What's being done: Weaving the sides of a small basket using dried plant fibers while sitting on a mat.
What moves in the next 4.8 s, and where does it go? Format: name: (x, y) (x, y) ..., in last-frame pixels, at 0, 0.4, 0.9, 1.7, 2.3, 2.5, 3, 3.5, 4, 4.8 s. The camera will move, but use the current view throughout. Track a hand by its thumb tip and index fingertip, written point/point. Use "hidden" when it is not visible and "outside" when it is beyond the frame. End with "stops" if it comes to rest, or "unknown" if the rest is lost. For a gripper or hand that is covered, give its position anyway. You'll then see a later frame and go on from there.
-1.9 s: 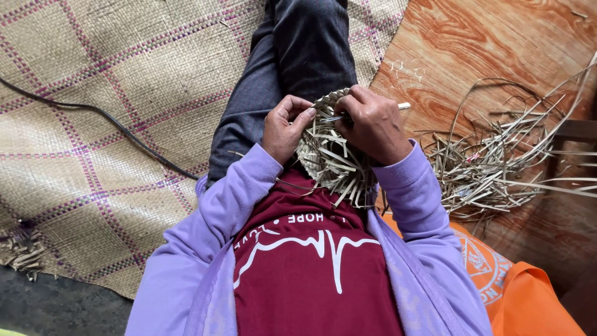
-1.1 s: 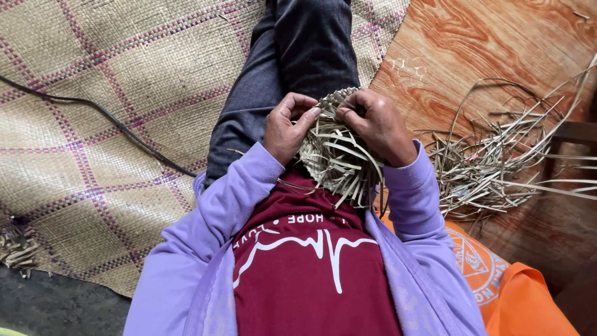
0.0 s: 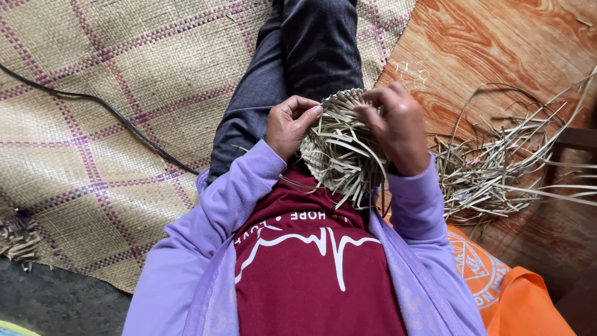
small round woven fiber basket: (342, 143) (347, 124) (352, 114) (353, 118) (357, 112) (362, 110) (348, 122) (347, 122) (346, 125) (342, 125)
thin metal weaving tool with white handle: hidden (438, 135) (303, 142) hidden hidden (285, 139) (345, 101) (361, 103) (375, 106) (368, 98)
left hand: (322, 109)/(320, 103) (304, 97)/(311, 94) (320, 126)/(307, 89) (243, 75)/(242, 68) (314, 124)/(294, 128) (306, 135)/(294, 134) (313, 107)/(311, 103) (313, 99)/(315, 90) (308, 93)/(312, 87) (305, 88)/(310, 93)
right hand: (359, 108)/(362, 100) (418, 142)/(451, 119) (306, 141)/(295, 134) (341, 101)/(340, 92) (358, 121)/(355, 109) (303, 140)/(287, 133) (330, 104)/(328, 89) (339, 96)/(338, 97) (349, 97)/(344, 97) (341, 95)/(339, 95)

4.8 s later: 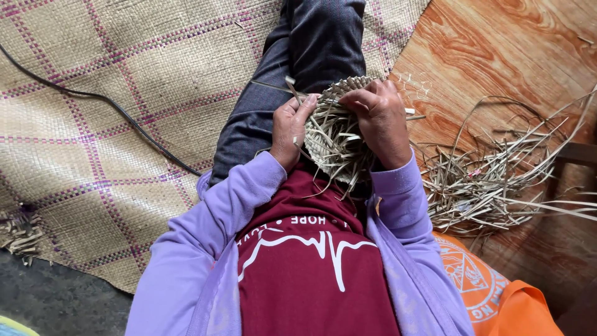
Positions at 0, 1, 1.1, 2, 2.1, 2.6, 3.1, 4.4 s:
thin metal weaving tool with white handle: (373, 105) (366, 109) (359, 107) hidden hidden hidden hidden hidden
left hand: (312, 94)/(316, 99) (312, 105)/(317, 107) (313, 100)/(313, 95) (324, 109)/(325, 107) (324, 106)/(325, 96) (312, 105)/(313, 99) stops

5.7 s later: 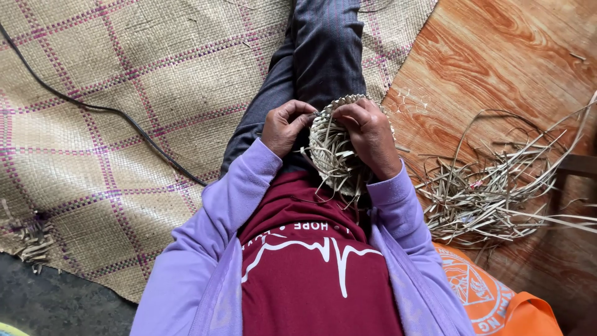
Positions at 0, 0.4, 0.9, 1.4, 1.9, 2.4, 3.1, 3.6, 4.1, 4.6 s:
small round woven fiber basket: (347, 146) (348, 149) (349, 147) (358, 151) (352, 150) (353, 149) (348, 155) stops
thin metal weaving tool with white handle: hidden (356, 125) (356, 126) (366, 131) (372, 129) (369, 130) (366, 137) stops
left hand: (315, 117)/(315, 111) (313, 110)/(313, 102) (317, 124)/(321, 109) (312, 133)/(315, 127) (308, 129)/(312, 125) (322, 127)/(318, 127) (320, 134)/(318, 129) (325, 135)/(320, 129) (316, 139)/(312, 139) (317, 127)/(319, 132)
right hand: (337, 119)/(334, 116) (333, 122)/(332, 122) (337, 119)/(333, 121) (344, 126)/(337, 128) (347, 123)/(341, 121) (348, 121)/(337, 120) (351, 132)/(341, 131) (350, 126)/(342, 132) (353, 129)/(345, 136) (353, 131)/(343, 135)

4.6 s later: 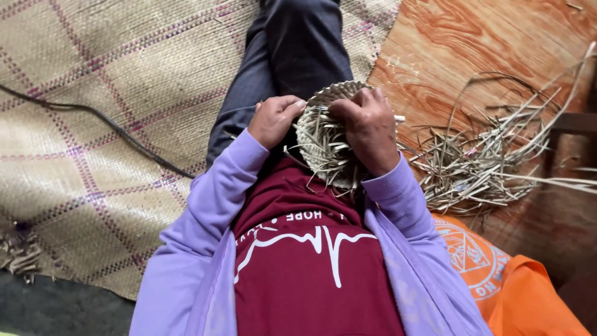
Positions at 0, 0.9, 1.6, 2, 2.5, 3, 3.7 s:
small round woven fiber basket: (341, 136) (339, 133) (333, 130) (334, 129) (334, 130) (342, 119) (339, 116)
thin metal weaving tool with white handle: (359, 113) (389, 113) hidden hidden hidden hidden hidden
left hand: (303, 106)/(307, 111) (311, 119)/(304, 110) (306, 105)/(300, 97) (304, 103)/(300, 97) (305, 102)/(301, 98) (271, 87)/(284, 90) (289, 98)/(296, 96)
right hand: (342, 107)/(332, 112) (357, 108)/(352, 108) (362, 115)/(356, 114) (366, 119)/(362, 117) (368, 122)/(362, 119) (395, 110)/(397, 103) (395, 96)/(383, 102)

